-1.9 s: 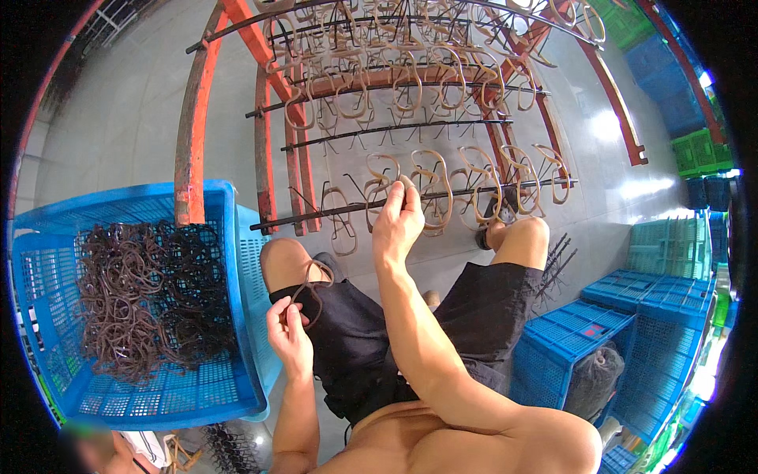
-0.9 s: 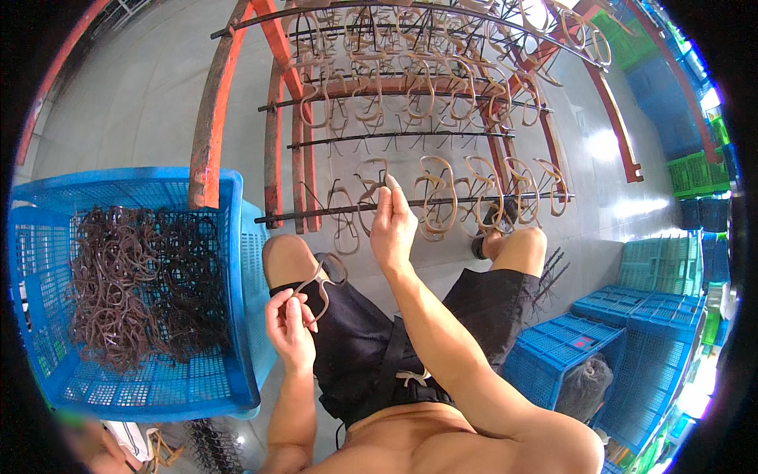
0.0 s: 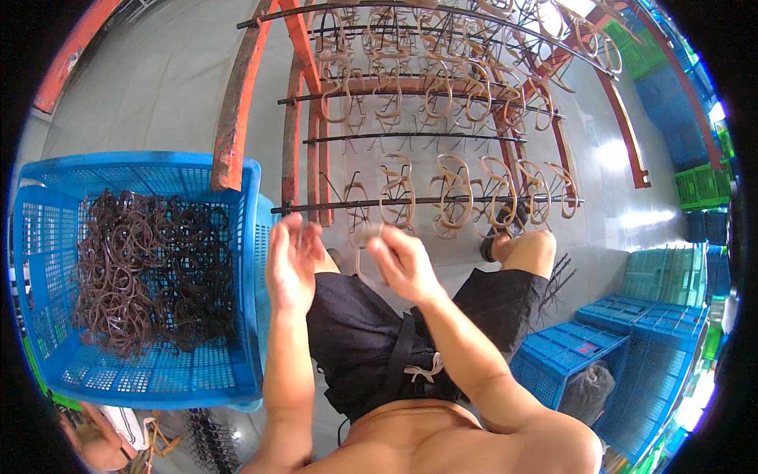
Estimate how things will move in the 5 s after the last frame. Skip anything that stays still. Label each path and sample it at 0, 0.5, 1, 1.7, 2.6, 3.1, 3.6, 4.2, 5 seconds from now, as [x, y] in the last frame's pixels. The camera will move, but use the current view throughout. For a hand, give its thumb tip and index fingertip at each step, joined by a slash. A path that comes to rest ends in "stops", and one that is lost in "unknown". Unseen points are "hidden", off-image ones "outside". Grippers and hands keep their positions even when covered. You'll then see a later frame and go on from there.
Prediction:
black hooked rod: [429, 200] [429, 200] [429, 200] [429, 200] [444, 199] [458, 199] [455, 198] [522, 13] outside
brown eyeglass frame: [368, 251] [346, 202] [343, 204] [338, 201] [330, 195] [330, 195] hidden hidden hidden
left hand: [290, 228]/[302, 223] [326, 205]/[328, 204] [330, 208]/[329, 206] [315, 206]/[322, 208] [315, 177]/[322, 190] [312, 202]/[312, 201] [308, 211]/[300, 210] unknown
right hand: [372, 250]/[366, 245] [358, 203]/[359, 189] [360, 200]/[357, 186] [345, 201]/[350, 185] [341, 247]/[350, 214] [574, 207]/[580, 196] [588, 206]/[593, 194] [710, 183]/[714, 169] [687, 96]/[684, 90]

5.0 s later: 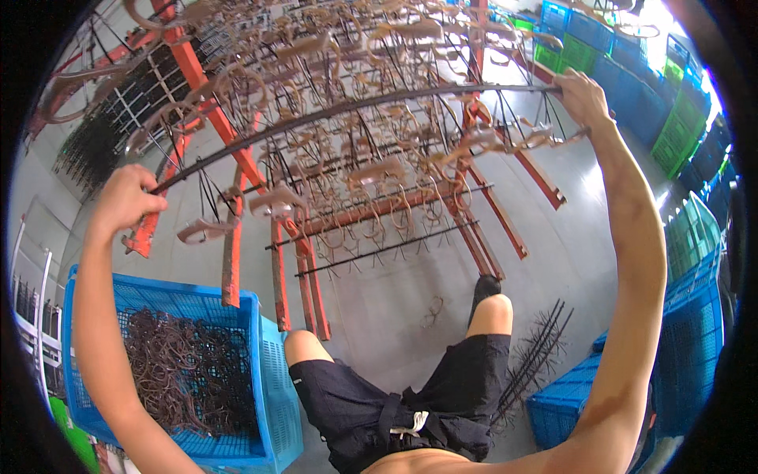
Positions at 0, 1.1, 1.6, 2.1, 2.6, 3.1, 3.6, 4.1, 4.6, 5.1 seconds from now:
black hooked rod: [349, 107] [441, 42] [441, 42] [441, 42] hidden hidden hidden hidden hidden hidden
black hooked rod: [388, 248] [387, 249] [393, 278] [392, 281] [417, 292] [412, 290] [418, 283] [408, 293] stops
left hand: [158, 206]/[148, 191] [308, 299]/[306, 297] [309, 273]/[306, 283] [309, 280]/[315, 281] [345, 310]/[349, 312] [346, 304]/[354, 307] [229, 348]/[233, 350] [111, 376]/[112, 391] [141, 378]/[146, 386] [203, 366]/[197, 361]
right hand: [558, 87]/[555, 84] [448, 231]/[443, 237] [462, 267]/[455, 274] [474, 276]/[467, 278] [529, 254]/[521, 260] [534, 241]/[530, 247] [528, 253]/[526, 259] [272, 435]/[259, 421] [274, 437]/[273, 429] [272, 420]/[262, 416]

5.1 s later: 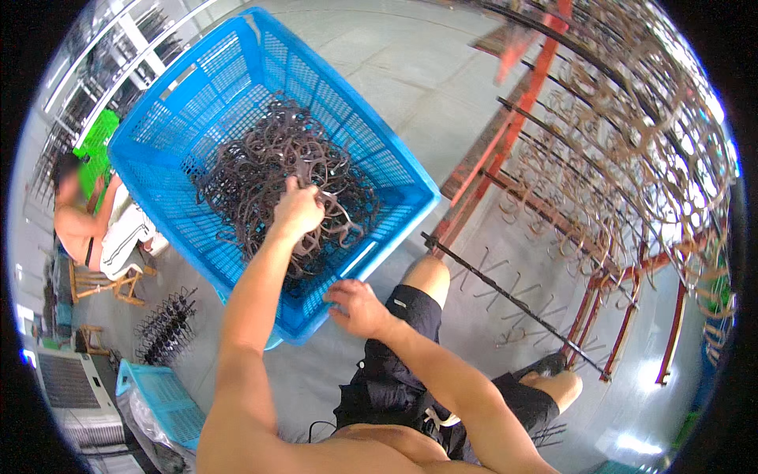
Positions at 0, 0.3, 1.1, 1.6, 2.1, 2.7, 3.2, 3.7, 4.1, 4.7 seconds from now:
brown eyeglass frame: hidden hidden [390, 256] [613, 381] [598, 362] [596, 357] [599, 359] [599, 355] [598, 355] [607, 364]
brown eyeglass frame: hidden hidden hidden hidden hidden [452, 343] [531, 356] [520, 356] [513, 355] [514, 355]
brown eyeglass frame: hidden hidden hidden hidden hidden hidden [538, 331] [537, 338] [519, 331] [516, 342]
brown eyeglass frame: hidden hidden hidden hidden hidden hidden [505, 351] [504, 360] [487, 352] [475, 350]
left hand: [318, 203]/[314, 193] [302, 175]/[298, 165] [298, 173]/[295, 166] [275, 166]/[270, 158] [283, 145]/[274, 131] [459, 307]/[461, 284] [515, 335]/[523, 308] [512, 339]/[523, 322] [498, 334]/[505, 314] [488, 345]/[492, 335]
right hand: [336, 310]/[330, 297] [355, 243]/[383, 207] [410, 265]/[406, 270] [616, 392]/[619, 385] [609, 372]/[609, 366] [604, 366]/[604, 360] [610, 367]/[611, 361] [609, 363]/[611, 358] [610, 361]/[609, 357] [523, 398]/[532, 389]

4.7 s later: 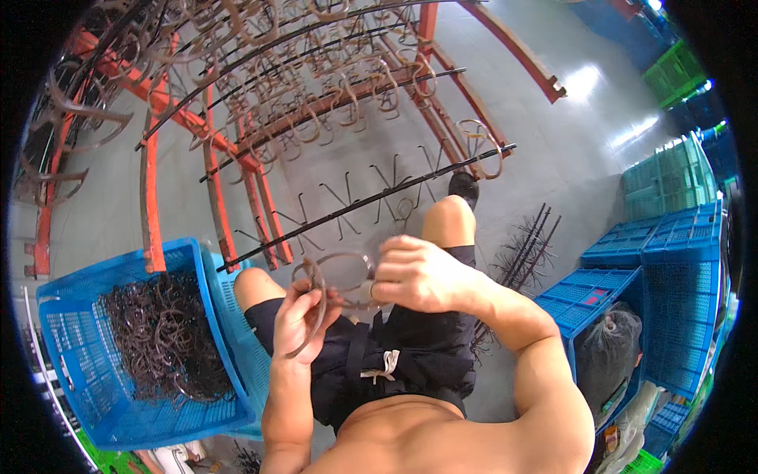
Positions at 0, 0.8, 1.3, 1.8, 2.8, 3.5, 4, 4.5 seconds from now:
brown eyeglass frame: [340, 277] [447, 161] [437, 161] [428, 164] [442, 162] stops
brown eyeglass frame: [326, 269] [345, 276] [345, 290] [351, 287] [346, 288] [392, 177] [381, 180] [392, 178]
brown eyeglass frame: [308, 310] [344, 317] [334, 319] [321, 318] [291, 314] [310, 267] [342, 260] [318, 261]
left hand: [313, 295]/[309, 284] [341, 286]/[336, 279] [317, 277]/[307, 252] [303, 270]/[300, 265] [281, 268]/[300, 255] [292, 284]/[297, 278] [318, 298]/[325, 291] [312, 303]/[316, 298]
right hand: [391, 301]/[383, 289] [462, 167]/[457, 160] [456, 160]/[450, 152] [443, 157]/[440, 151] [362, 275]/[352, 271] [416, 168]/[407, 166] [395, 174]/[394, 168] [411, 171]/[407, 168]

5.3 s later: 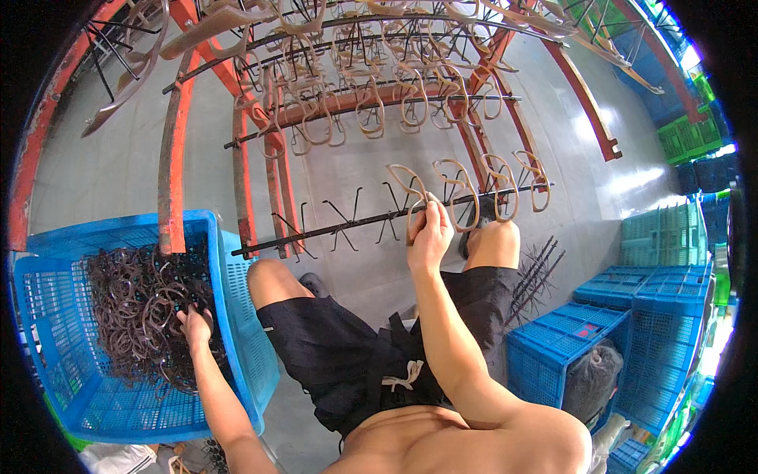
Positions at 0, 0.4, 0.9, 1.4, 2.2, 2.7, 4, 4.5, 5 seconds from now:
brown eyeglass frame: hidden hidden hidden hidden [346, 324] [364, 214] [345, 215] stops
brown eyeglass frame: hidden hidden hidden [225, 279] [297, 276] [288, 264] [284, 274] [282, 272] [285, 288]
brown eyeglass frame: hidden hidden hidden [233, 314] [295, 304] [285, 299] [282, 314] [284, 314] [307, 323]
left hand: [201, 309]/[193, 310] [201, 305]/[203, 308] [161, 321]/[167, 315] [257, 342]/[226, 313] [315, 339]/[301, 297] [276, 333]/[288, 303] [285, 342]/[281, 323] [290, 341]/[286, 323] [314, 350]/[303, 334]
right hand: [433, 203]/[425, 194] [426, 201]/[419, 193] [427, 197]/[421, 189] [411, 200]/[412, 190] [358, 311]/[346, 281] [383, 222]/[378, 214] [354, 211]/[354, 203] [359, 229]/[370, 209] [300, 278]/[289, 286]

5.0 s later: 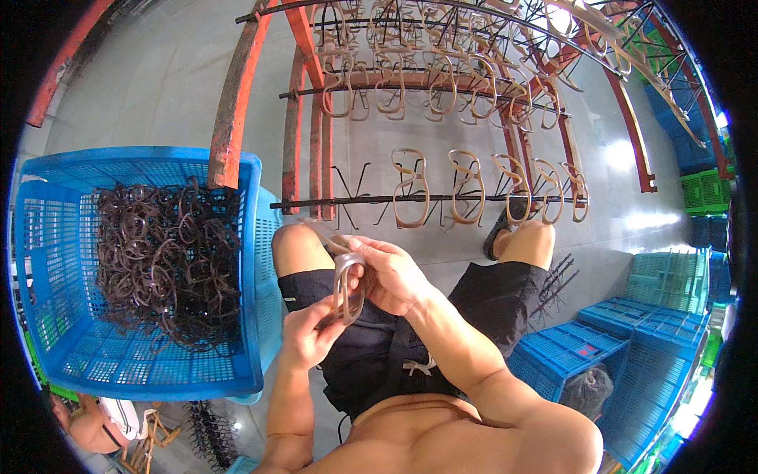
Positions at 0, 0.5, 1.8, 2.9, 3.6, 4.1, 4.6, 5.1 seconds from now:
brown eyeglass frame: [338, 249] [360, 192] [358, 190] [357, 189] [355, 203] stops
brown eyeglass frame: [347, 290] [286, 259] [287, 262] [302, 268] [365, 316] [601, 200] [557, 196] [550, 189]
left hand: [349, 320]/[341, 302] [287, 278]/[279, 262] [288, 281]/[279, 264] [308, 285]/[301, 268] [369, 325]/[373, 312] [212, 215]/[220, 228] [210, 212]/[205, 213] [208, 230]/[195, 216]
right hand: [352, 242]/[337, 248] [372, 195]/[374, 182] [360, 185]/[370, 171] [363, 178]/[368, 163] [382, 308]/[375, 282] [607, 216]/[602, 210] [576, 203]/[571, 198] [565, 196]/[559, 188]

